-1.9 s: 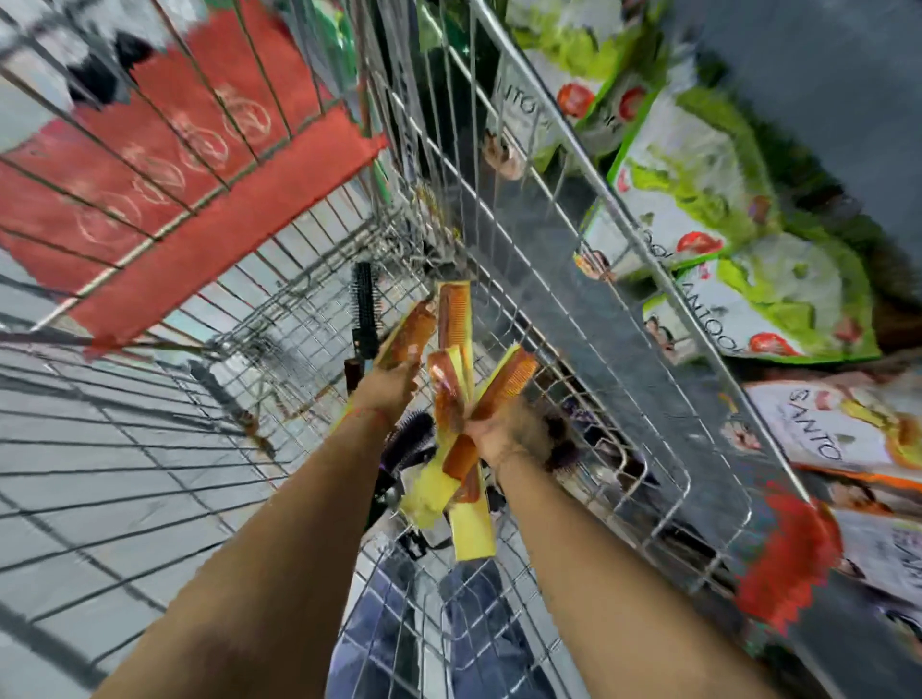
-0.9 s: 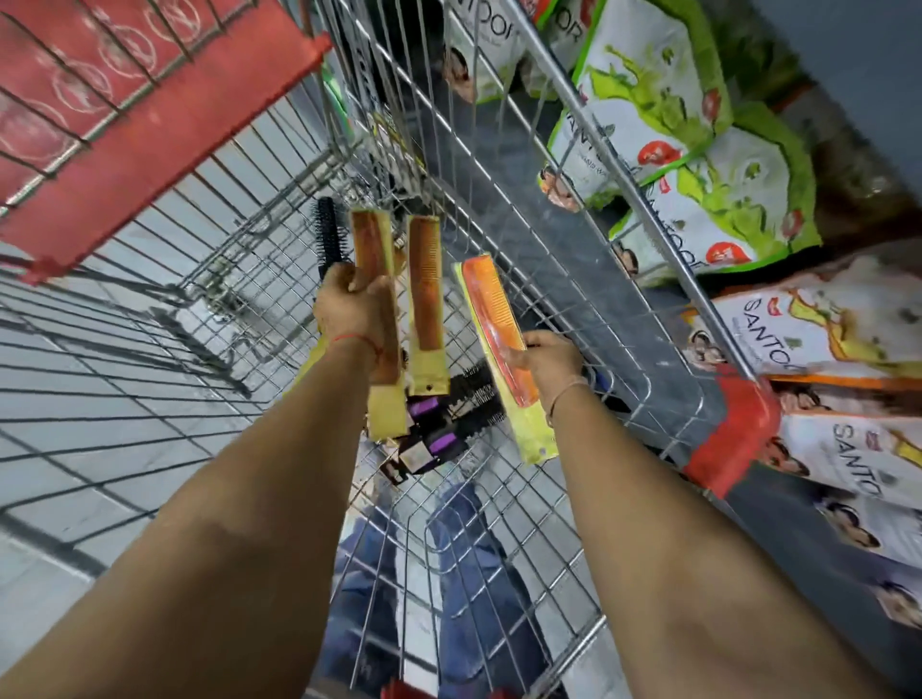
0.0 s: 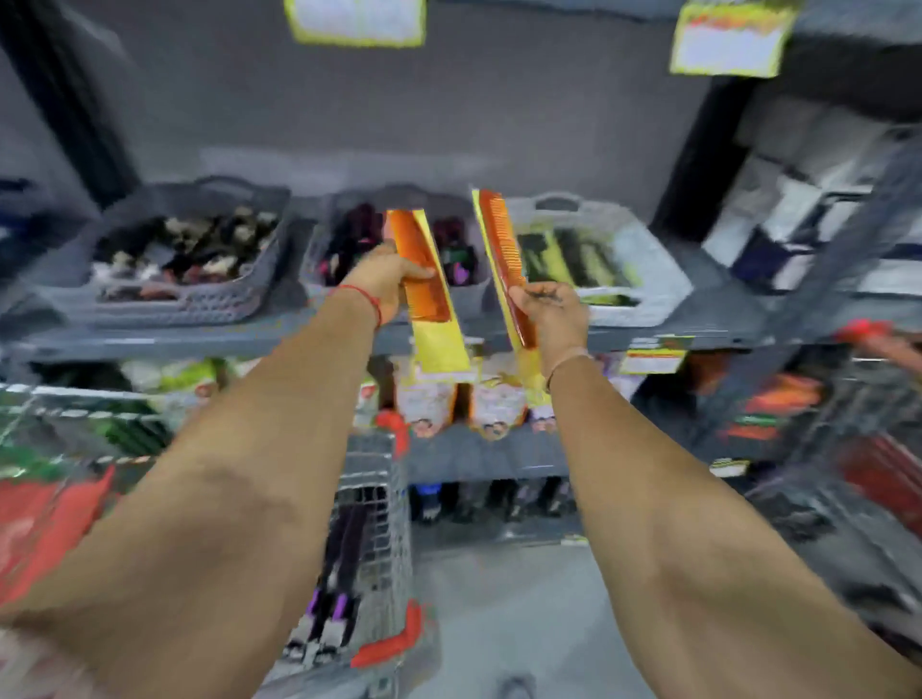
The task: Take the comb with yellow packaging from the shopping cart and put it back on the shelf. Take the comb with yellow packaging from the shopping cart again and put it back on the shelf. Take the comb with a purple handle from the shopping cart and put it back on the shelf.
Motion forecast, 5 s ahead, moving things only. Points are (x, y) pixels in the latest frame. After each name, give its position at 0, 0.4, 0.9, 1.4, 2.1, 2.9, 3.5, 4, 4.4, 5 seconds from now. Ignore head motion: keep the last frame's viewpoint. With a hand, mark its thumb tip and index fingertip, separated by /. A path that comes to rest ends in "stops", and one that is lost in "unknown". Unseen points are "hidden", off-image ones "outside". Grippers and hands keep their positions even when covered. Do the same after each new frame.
orange comb in yellow packaging: (509, 288) (638, 242) (611, 273) (608, 268) (608, 268) (608, 268) (608, 268) (608, 268) hidden hidden
orange comb in yellow packaging: (428, 291) (557, 231) (555, 264) (551, 268) (551, 268) (551, 268) (551, 268) (551, 268) hidden hidden
orange comb in yellow packaging: (270, 552) (270, 552) (270, 552) (270, 552) (270, 552) (277, 529) (383, 263) (658, 241) (618, 261) hidden
orange comb in yellow packaging: (219, 617) (219, 617) (219, 617) (219, 617) (210, 589) (198, 572) (278, 247) (471, 253) (563, 256) (536, 255)
left hand: (424, 282)/(427, 259) (555, 216)/(547, 202) (553, 264)/(522, 265) (271, 246)/(307, 287) (188, 567)/(194, 591) (187, 591)/(174, 604) (283, 313)/(302, 308) unknown
right hand: (509, 297)/(527, 292) (648, 245)/(650, 230) (622, 271)/(625, 270) (331, 204)/(337, 254) (270, 509)/(282, 512) (292, 546)/(296, 531) (406, 320)/(405, 308) (675, 237)/(667, 241) (633, 268)/(629, 274) (237, 315)/(263, 359)

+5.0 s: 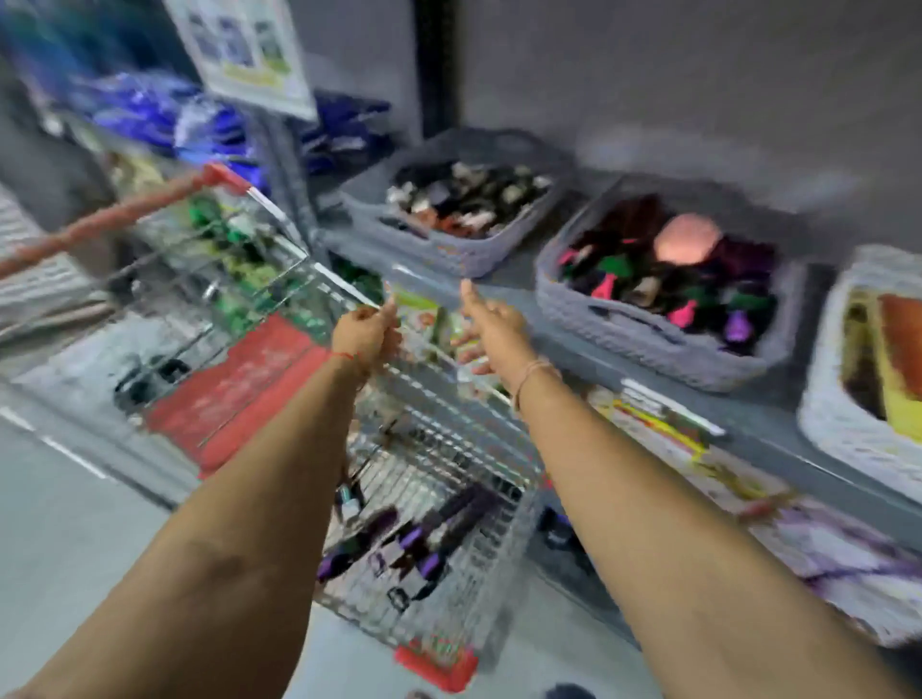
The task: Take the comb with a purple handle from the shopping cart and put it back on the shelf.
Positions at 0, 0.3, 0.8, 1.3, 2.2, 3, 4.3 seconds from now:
round brush with purple handle: (354, 545) (354, 545) (357, 528) (339, 507) (374, 499) (460, 233) (629, 258)
round brush with purple handle: (425, 527) (425, 527) (419, 515) (395, 482) (416, 470) (547, 238) (706, 286)
left hand: (394, 298)/(397, 327) (320, 459)/(320, 481) (375, 526)/(368, 537) (350, 496)/(335, 496) (383, 509)/(370, 516) (454, 282)/(465, 272) (613, 253)/(573, 256)
right hand: (456, 280)/(459, 331) (411, 424)/(425, 434) (439, 510)/(426, 503) (425, 477)/(419, 467) (413, 496)/(422, 489) (527, 309)/(545, 284) (726, 308)/(730, 314)

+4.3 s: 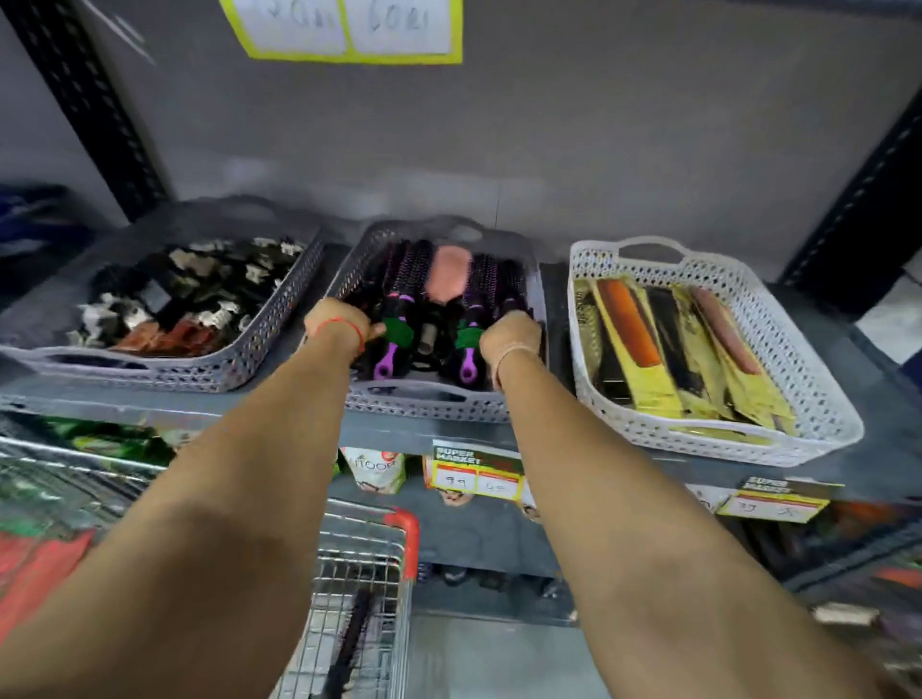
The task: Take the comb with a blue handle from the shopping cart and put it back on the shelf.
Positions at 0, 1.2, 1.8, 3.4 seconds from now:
round brush with purple handle: (399, 313) hidden hidden (398, 363)
round brush with purple handle: (474, 320) hidden hidden (507, 292)
round brush with purple handle: (347, 649) (327, 674) (319, 620) (476, 309)
round brush with blue handle: hidden (169, 683) (177, 683) (420, 303)
left hand: (382, 311)/(347, 321) outside outside/(191, 697) (387, 304)/(382, 309)
right hand: (496, 336)/(503, 336) (292, 643)/(304, 591) (294, 657)/(321, 619) (487, 330)/(496, 313)

